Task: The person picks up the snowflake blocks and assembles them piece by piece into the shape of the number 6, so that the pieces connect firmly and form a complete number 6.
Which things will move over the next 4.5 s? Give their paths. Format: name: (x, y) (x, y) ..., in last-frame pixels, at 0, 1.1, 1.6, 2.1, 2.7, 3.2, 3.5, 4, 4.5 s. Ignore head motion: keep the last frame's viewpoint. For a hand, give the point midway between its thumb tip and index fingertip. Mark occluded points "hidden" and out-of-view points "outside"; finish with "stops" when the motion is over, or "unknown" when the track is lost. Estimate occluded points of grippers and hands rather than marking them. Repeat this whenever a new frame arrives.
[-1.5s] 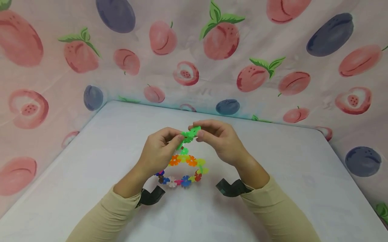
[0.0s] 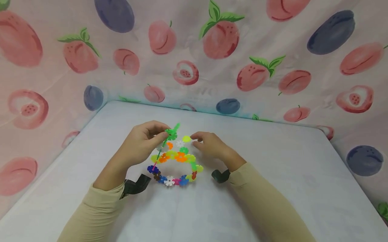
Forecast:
green snowflake block: (184, 151) (192, 152) (196, 154) (199, 155) (206, 153) (205, 146) (205, 145) (204, 141) (203, 133)
left hand: (170, 134) (165, 134) (166, 134) (167, 134) (171, 133) (172, 136) (171, 140) (174, 142) (178, 138)
right hand: (192, 140) (197, 155) (197, 154) (198, 155) (204, 156) (205, 148) (204, 146) (205, 142) (205, 133)

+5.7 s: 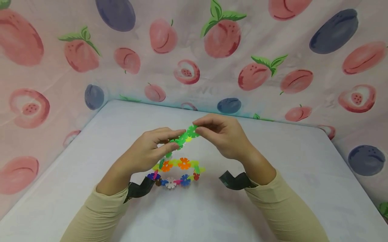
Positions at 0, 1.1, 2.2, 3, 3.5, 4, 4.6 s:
green snowflake block: (193, 131) (193, 130) (189, 131) (183, 130) (174, 133) stops
left hand: (183, 140) (183, 139) (184, 140) (179, 138) (170, 140) stops
right hand: (196, 130) (194, 129) (191, 130) (191, 126) (186, 145) (185, 150) (193, 154)

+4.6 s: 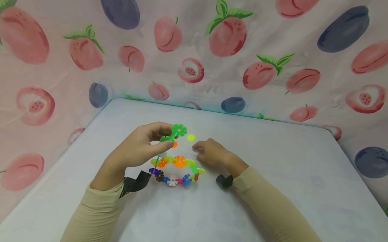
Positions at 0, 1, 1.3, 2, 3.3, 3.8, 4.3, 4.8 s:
white snowflake block: hidden (202, 158) (205, 147) (201, 125) (196, 129) (195, 127) (193, 128) (192, 131)
left hand: (175, 138) (177, 137) (178, 131) (179, 130) (181, 131) (179, 129) (178, 131) (178, 132)
right hand: (196, 153) (202, 160) (203, 146) (202, 129) (197, 131) (197, 131) (195, 130) (194, 133)

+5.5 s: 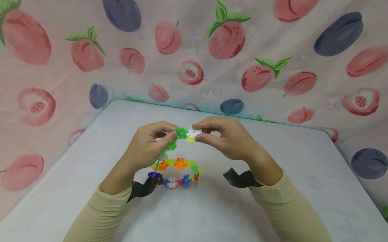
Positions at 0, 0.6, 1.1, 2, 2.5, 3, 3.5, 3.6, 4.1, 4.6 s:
green snowflake block: (181, 133) (182, 134) (182, 134) (174, 126) (175, 127) stops
white snowflake block: (193, 133) (193, 134) (192, 135) (185, 125) (186, 127) (187, 128) stops
yellow snowflake block: (190, 140) (190, 140) (190, 140) (190, 138) (192, 145) (197, 151) (201, 152) (202, 147) (204, 130) (202, 129)
left hand: (179, 134) (181, 134) (180, 134) (172, 128) (173, 128) stops
right hand: (195, 135) (196, 136) (194, 135) (191, 145) (193, 147) (199, 152) (202, 151) (203, 146) (207, 131) (205, 130)

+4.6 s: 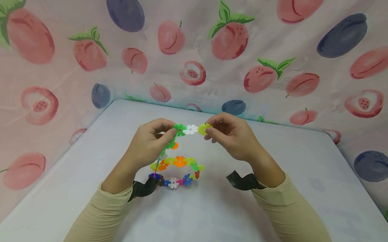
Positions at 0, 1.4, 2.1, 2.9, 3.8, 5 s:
green snowflake block: (180, 130) (181, 133) (175, 127) (172, 127) (174, 129) (175, 130)
white snowflake block: (192, 129) (192, 133) (186, 127) (182, 125) (184, 130) (185, 130)
yellow snowflake block: (204, 129) (202, 131) (197, 126) (192, 124) (196, 129) (197, 129)
orange snowflake block: (175, 146) (175, 146) (175, 146) (175, 146) (199, 152) (207, 144)
left hand: (177, 131) (181, 134) (174, 128) (170, 127) (173, 130) (174, 131)
right hand: (208, 130) (205, 133) (202, 121) (179, 152) (202, 151) (206, 147)

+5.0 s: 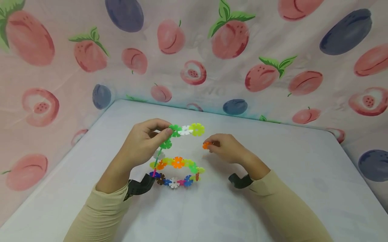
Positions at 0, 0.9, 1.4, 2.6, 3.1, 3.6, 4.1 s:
orange snowflake block: (207, 145) (214, 128) (211, 131) (207, 131) (208, 133) (211, 132) (211, 134)
right hand: (206, 147) (218, 132) (215, 133) stops

